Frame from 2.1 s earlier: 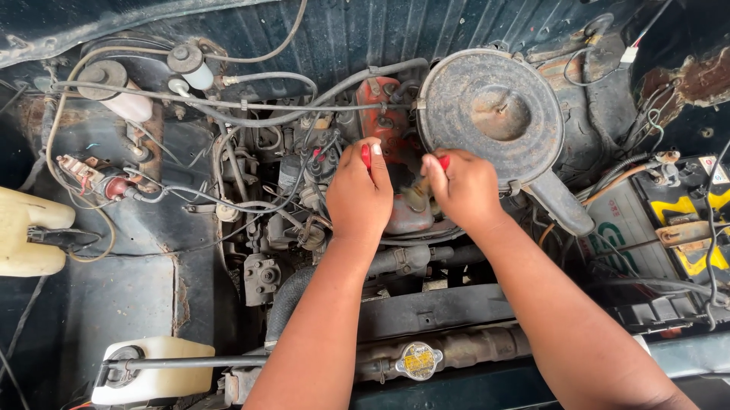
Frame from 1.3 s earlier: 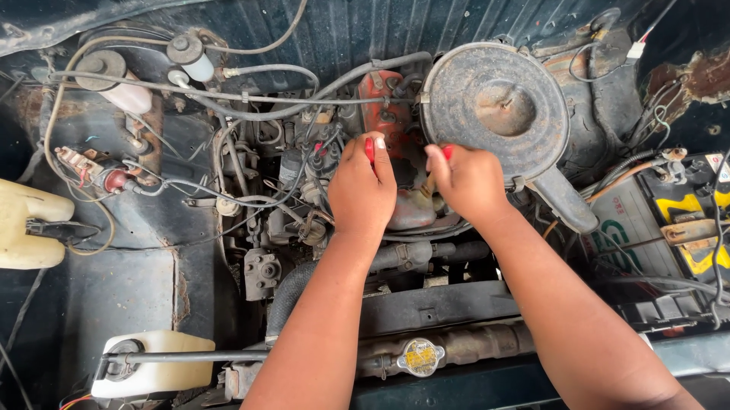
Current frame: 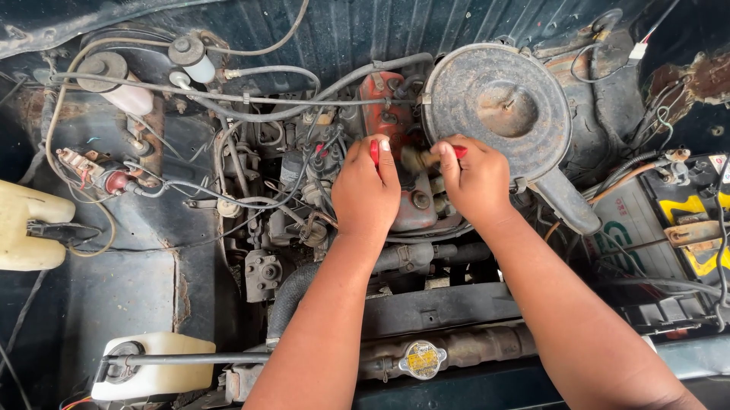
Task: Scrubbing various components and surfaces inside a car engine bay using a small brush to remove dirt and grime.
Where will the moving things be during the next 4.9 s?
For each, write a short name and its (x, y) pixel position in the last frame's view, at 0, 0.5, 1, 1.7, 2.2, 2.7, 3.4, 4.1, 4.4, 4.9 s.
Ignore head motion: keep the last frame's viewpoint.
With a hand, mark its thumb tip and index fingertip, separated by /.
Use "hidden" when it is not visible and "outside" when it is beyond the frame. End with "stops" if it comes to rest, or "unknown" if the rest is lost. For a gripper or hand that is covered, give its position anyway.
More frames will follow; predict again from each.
small paintbrush with red-tipped wooden handle: (433, 157) (429, 176) (438, 152) (437, 159) (438, 161) (431, 170) (423, 178) (420, 181) (429, 166) (404, 202)
small red-handled tool: (374, 151) (378, 153) (380, 154) (397, 159) (392, 159) (372, 153) (375, 152) (365, 150) stops
left hand: (385, 145)/(384, 142) (388, 147)/(387, 143) (389, 146)/(390, 140) (406, 154)/(406, 146) (403, 152)/(403, 145) (382, 142)/(383, 138) (386, 143)/(386, 137) (374, 140)/(378, 136) stops
right hand: (442, 143)/(435, 149) (426, 159)/(426, 178) (452, 137)/(442, 148) (428, 154)/(442, 162) (431, 152)/(443, 166) (414, 162)/(427, 169) (410, 173)/(433, 194) (403, 172)/(421, 200) (432, 149)/(432, 180) (394, 183)/(410, 206)

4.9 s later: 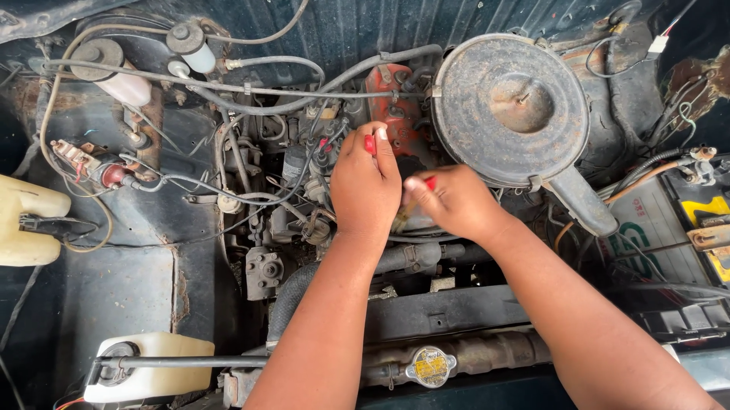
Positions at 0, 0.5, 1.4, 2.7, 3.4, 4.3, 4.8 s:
small paintbrush with red-tipped wooden handle: (413, 200) (416, 192) (417, 196) (425, 214) (411, 220) (406, 216) (377, 215)
small red-handled tool: (370, 143) (369, 143) (374, 146) (371, 145) (363, 141) (281, 165) (251, 164)
left hand: (380, 132)/(384, 129) (378, 131)/(382, 129) (387, 135)/(387, 132) (381, 132)/(385, 130) (374, 130)/(377, 123) (281, 164)/(281, 159) (254, 157)/(256, 158)
right hand: (403, 180)/(418, 204) (407, 178)/(420, 205) (401, 182)/(422, 204) (415, 176)/(428, 213) (402, 188)/(420, 227) (414, 173)/(406, 205) (370, 178)/(387, 218)

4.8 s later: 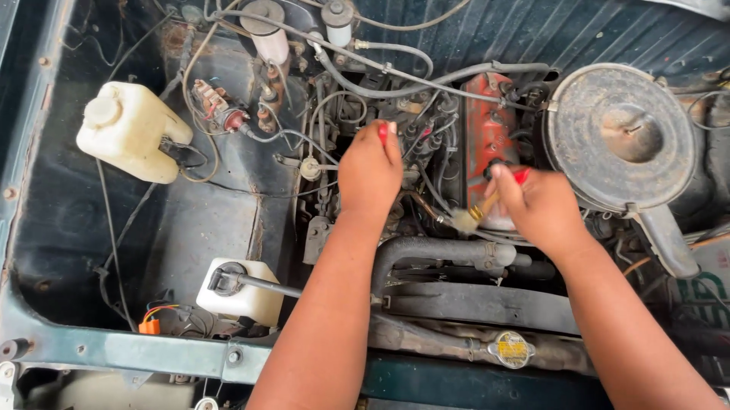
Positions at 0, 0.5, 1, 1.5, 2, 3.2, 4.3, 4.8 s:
small paintbrush with red-tipped wooden handle: (488, 203) (433, 154) (442, 164) (441, 166) (443, 158) (442, 163) (428, 172) (428, 173)
small red-handled tool: (382, 133) (357, 130) (362, 128) (366, 127) (372, 130) stops
left hand: (392, 128)/(384, 129) (362, 119)/(360, 118) (365, 118)/(365, 119) (370, 118)/(369, 119) (377, 120)/(377, 121) stops
right hand: (493, 167)/(496, 207) (436, 169)/(427, 155) (464, 149)/(445, 162) (442, 157)/(446, 161) (441, 150)/(445, 152) (434, 155)/(441, 162) (417, 166)/(422, 170) (418, 167)/(425, 174)

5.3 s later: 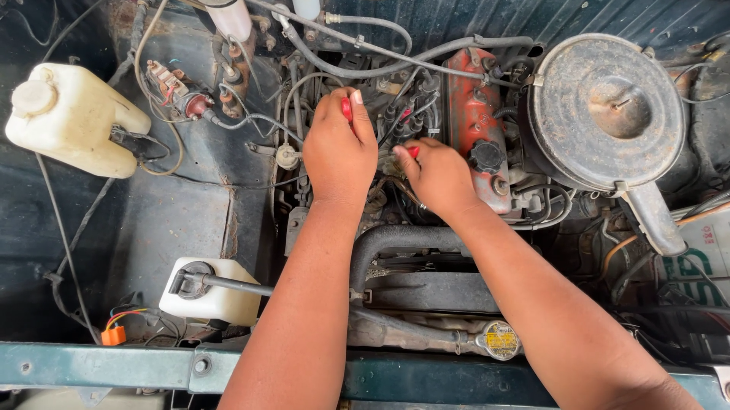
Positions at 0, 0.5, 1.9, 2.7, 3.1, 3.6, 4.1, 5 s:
small paintbrush with red-tipped wooden handle: (406, 156) (416, 147) (429, 142) (421, 160) (522, 118) (541, 150) (516, 147) (522, 147)
small red-handled tool: (347, 108) (347, 108) (349, 108) (351, 109) (342, 108) (347, 108) (409, 138) (472, 116)
left hand: (351, 96)/(351, 96) (353, 96)/(350, 92) (355, 95)/(354, 95) (356, 96)/(357, 96) (351, 96)/(352, 97) (355, 94)/(358, 98) (416, 115)/(430, 112) (484, 104)/(487, 114)
right hand: (396, 148)/(406, 157) (406, 143)/(415, 153) (421, 135)/(418, 153) (417, 137)/(424, 164) (551, 103)/(529, 122) (579, 115)/(547, 146) (522, 129)/(516, 149) (539, 121)/(522, 143)

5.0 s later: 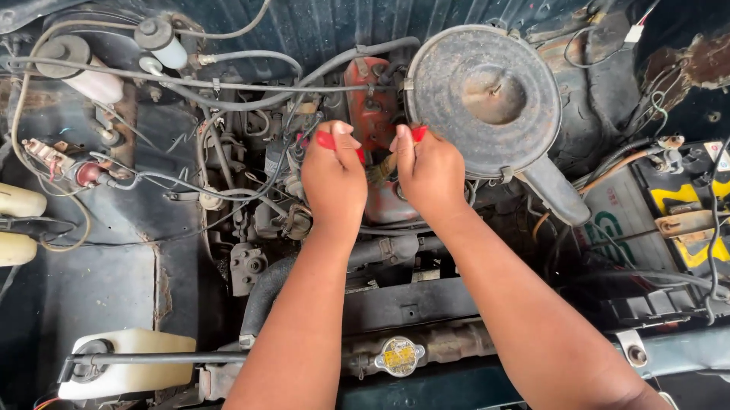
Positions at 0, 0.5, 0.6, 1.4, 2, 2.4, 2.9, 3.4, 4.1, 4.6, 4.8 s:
small paintbrush with red-tipped wooden handle: (395, 158) (414, 141) (414, 162) (414, 145) (408, 151) (381, 137) (378, 147) (376, 151) (381, 139) (410, 144) (465, 95)
small red-handled tool: (331, 141) (360, 142) (360, 145) (363, 141) (337, 143) (318, 144) (322, 146) (328, 146) (324, 144) (339, 138) (349, 140)
left hand: (336, 128)/(348, 135) (369, 135)/(368, 137) (369, 134)/(368, 135) (372, 134)/(368, 134) (344, 127)/(350, 121) (315, 126)/(325, 113) (321, 125)/(332, 113) (328, 126)/(338, 115) (325, 126)/(337, 118) (348, 126)/(352, 127) (359, 128)/(363, 128)
right hand: (400, 132)/(397, 153) (401, 132)/(413, 151) (414, 131)/(426, 163) (402, 138)/(416, 141) (401, 133)/(409, 139) (382, 149)/(383, 138) (376, 150)/(375, 139) (373, 160)/(375, 142) (384, 148)/(381, 138) (429, 132)/(416, 138) (491, 108)/(471, 97)

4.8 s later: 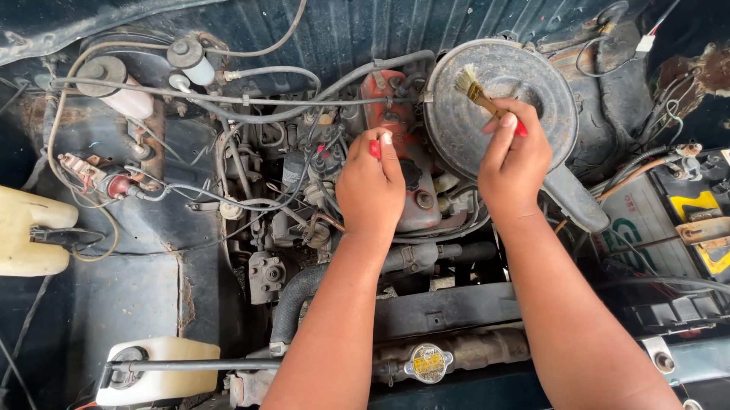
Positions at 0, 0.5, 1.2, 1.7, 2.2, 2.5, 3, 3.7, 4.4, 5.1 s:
small paintbrush with red-tipped wooden handle: (489, 105) (483, 134) (453, 156) (435, 155) (431, 162) (432, 160) (431, 153) (550, 84) (564, 109) (536, 110)
small red-handled tool: (375, 149) (379, 150) (374, 148) (372, 148) (372, 148) (378, 151) (384, 151) (414, 166) (425, 181) (409, 167)
left hand: (385, 138)/(388, 137) (390, 138)/(391, 136) (384, 137)/(385, 136) (383, 138)/(383, 138) (382, 138)/(382, 136) (385, 140)/(388, 141) (392, 139)/(393, 140) (430, 155)/(429, 142) (441, 167)/(452, 151) (417, 153)/(424, 139)
right hand: (515, 118)/(494, 107) (525, 121)/(494, 132) (484, 136)/(461, 152) (434, 140)/(425, 162) (426, 142)/(426, 169) (430, 144)/(420, 161) (433, 136)/(426, 150) (565, 92)/(549, 86) (615, 77)/(577, 103) (579, 89)/(535, 107)

